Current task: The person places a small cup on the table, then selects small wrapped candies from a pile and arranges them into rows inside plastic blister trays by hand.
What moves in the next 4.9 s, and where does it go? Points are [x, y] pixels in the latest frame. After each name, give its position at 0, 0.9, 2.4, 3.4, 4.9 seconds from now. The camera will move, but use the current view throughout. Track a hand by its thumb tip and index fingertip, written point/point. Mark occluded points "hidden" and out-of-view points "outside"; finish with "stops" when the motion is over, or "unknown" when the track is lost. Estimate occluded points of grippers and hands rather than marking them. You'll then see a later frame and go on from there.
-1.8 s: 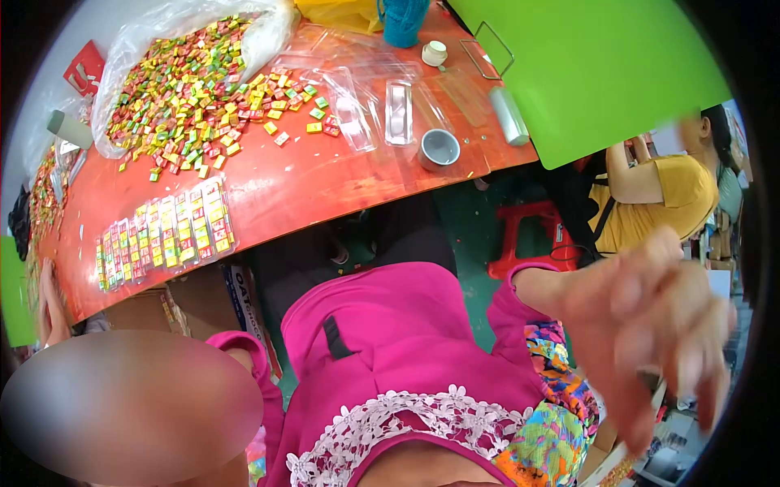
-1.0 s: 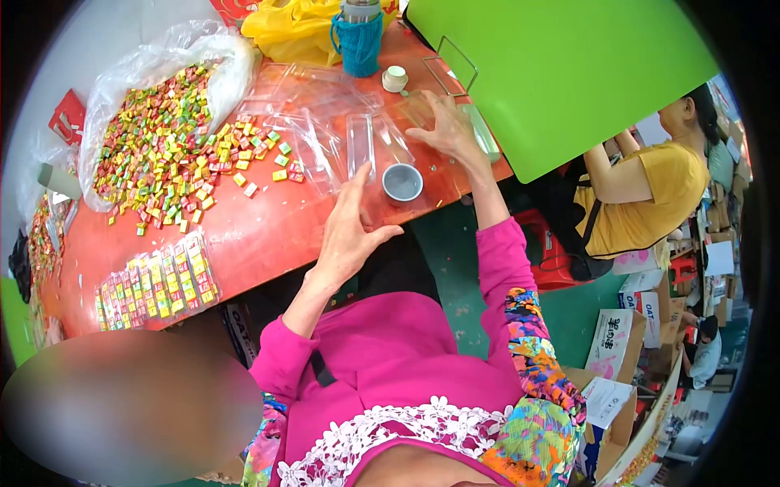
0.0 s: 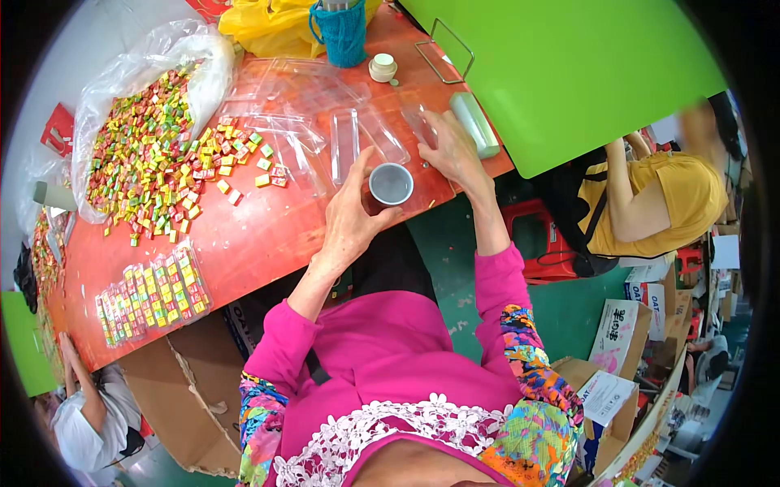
small grey cup: [390, 185] [400, 102] [381, 110] stops
clear plastic blister tray: [420, 125] [452, 167] [240, 238] [232, 267] [249, 270]
left hand: [394, 208]/[368, 148] [411, 122]/[372, 69] [265, 254]/[250, 231] [229, 274]/[208, 236] [182, 241]/[166, 228]
right hand: [423, 144]/[428, 112] [453, 195]/[460, 165] [262, 189]/[252, 174] [258, 258]/[257, 250] [231, 177]/[223, 165]

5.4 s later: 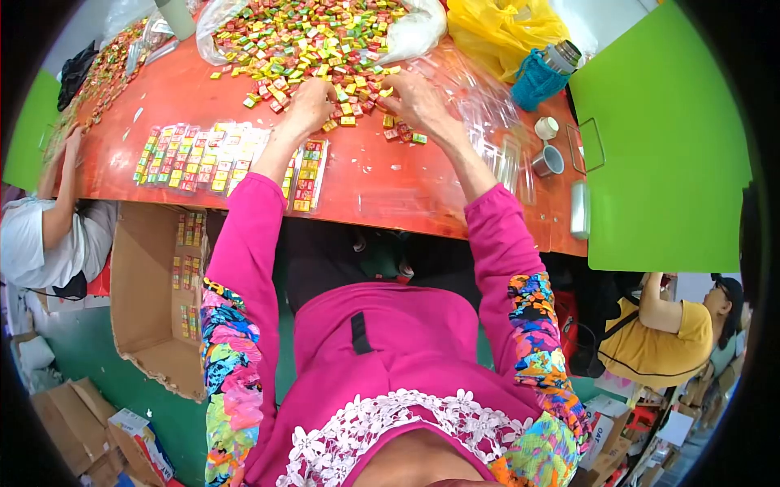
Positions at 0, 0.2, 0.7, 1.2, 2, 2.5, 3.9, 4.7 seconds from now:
left hand: [333, 108]/[330, 97] [326, 98]/[323, 88] [357, 126]/[361, 109] [387, 143]/[384, 127] [314, 122]/[313, 116] [343, 124]/[344, 118] [332, 168]/[333, 125] [355, 158]/[368, 125]
right hand: [387, 99]/[387, 87] [365, 92]/[364, 80] [381, 109]/[384, 95] [405, 133]/[407, 120] [386, 122]/[388, 111] [399, 141]/[404, 128] [360, 148]/[353, 135] [394, 152]/[395, 141]

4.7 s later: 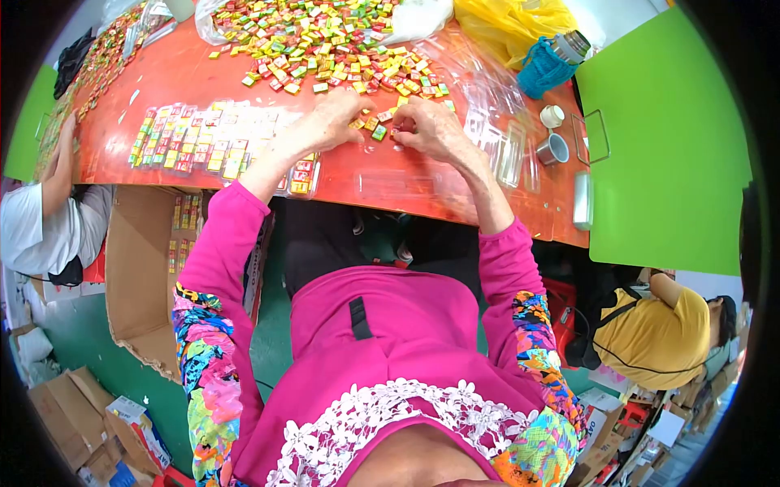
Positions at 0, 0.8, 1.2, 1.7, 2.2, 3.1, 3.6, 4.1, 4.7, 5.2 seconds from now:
row of wrapped candies: [375, 128] [374, 132] [378, 136] [377, 136] [370, 134] [388, 136] [392, 136] [387, 135] [396, 137] [407, 158]
left hand: [356, 137]/[371, 104] [352, 134]/[353, 119] [360, 135]/[358, 121] [364, 100]/[370, 88] [336, 106]/[342, 87] [380, 144]/[383, 123] [379, 143]/[384, 119] [359, 143]/[371, 119] [375, 146]/[383, 123] [389, 162]/[391, 144]
right hand: [396, 133]/[398, 122] [390, 124]/[392, 115] [399, 136]/[403, 126] [428, 133]/[433, 122] [369, 131]/[371, 116] [403, 119]/[402, 107] [409, 138]/[412, 125] [405, 105]/[406, 97] [406, 146]/[406, 126] [415, 170]/[418, 153]

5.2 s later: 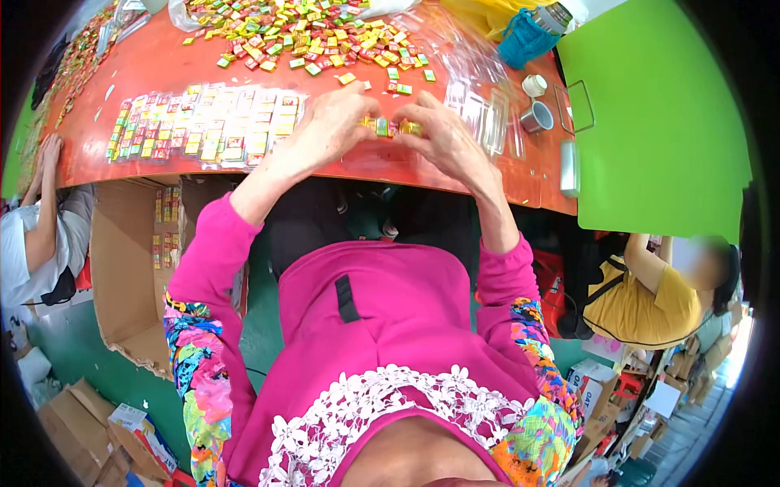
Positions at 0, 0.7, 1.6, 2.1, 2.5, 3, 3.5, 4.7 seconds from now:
clear plastic blister tray: [380, 159] [384, 156] [362, 143] [319, 140] stops
clear plastic blister tray: hidden [468, 121] [468, 121] [468, 121] [468, 121] [507, 124] [380, 152] [390, 134]
row of wrapped candies: [389, 127] [383, 153] [362, 143] [318, 140] stops
left hand: [371, 131]/[372, 113] [357, 149]/[355, 140] [356, 204]/[352, 195] [379, 246]/[378, 234] [421, 236]/[422, 224] [449, 209]/[446, 180] [370, 119]/[368, 105] [374, 92]/[374, 77]
right hand: [398, 138]/[400, 120] [419, 156]/[422, 144] [389, 159]/[390, 148] [349, 158]/[354, 148] [481, 150]/[503, 133] [497, 157]/[513, 130] [423, 133]/[420, 114] [392, 97]/[396, 82]

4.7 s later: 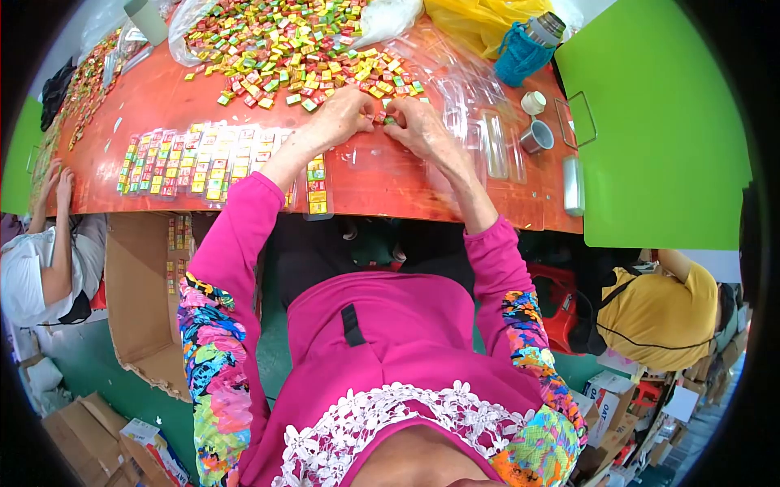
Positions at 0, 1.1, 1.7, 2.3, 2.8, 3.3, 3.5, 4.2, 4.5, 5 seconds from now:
left hand: [370, 126]/[369, 110] [311, 112]/[310, 89] [307, 112]/[301, 96] [328, 122]/[335, 95] [306, 117]/[313, 97] [322, 120]/[323, 105] [333, 126]/[334, 110] [356, 129]/[358, 107] [338, 122]/[339, 107] [338, 126]/[336, 108]
right hand: [387, 129]/[391, 113] [334, 94]/[327, 86] [333, 108]/[332, 100] [406, 89]/[403, 83] [389, 105]/[391, 93] [390, 105]/[393, 95] [391, 105]/[395, 94] [388, 104]/[389, 92] [364, 116]/[362, 105] [384, 95]/[376, 82]

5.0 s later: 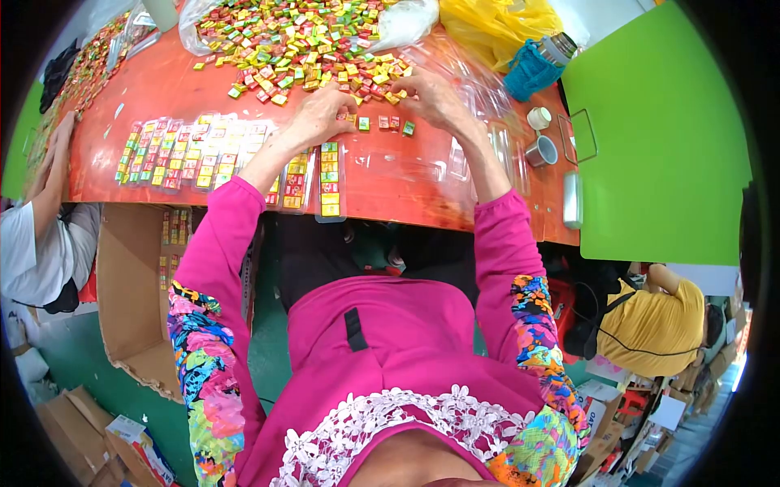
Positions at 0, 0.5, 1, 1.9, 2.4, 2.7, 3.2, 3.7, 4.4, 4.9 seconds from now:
row of wrapped candies: [379, 123] [383, 123] [380, 123] [385, 122] [386, 123] [406, 148] [405, 166] stops
left hand: [353, 128]/[352, 110] [365, 130]/[365, 110] [348, 132]/[356, 104] [372, 134]/[379, 109] [371, 128]/[374, 110] [390, 153]/[395, 135] [382, 153]/[384, 141] [382, 164]/[384, 143] [374, 189]/[374, 166] [397, 217]/[358, 161]
right hand: [400, 101]/[393, 87] [392, 101]/[395, 89] [422, 129]/[428, 116] [397, 131]/[396, 110] [393, 129]/[392, 113] [416, 153]/[417, 139] [433, 169]/[433, 155] [424, 164]/[427, 156] [422, 160]/[423, 155] [440, 148]/[432, 137]

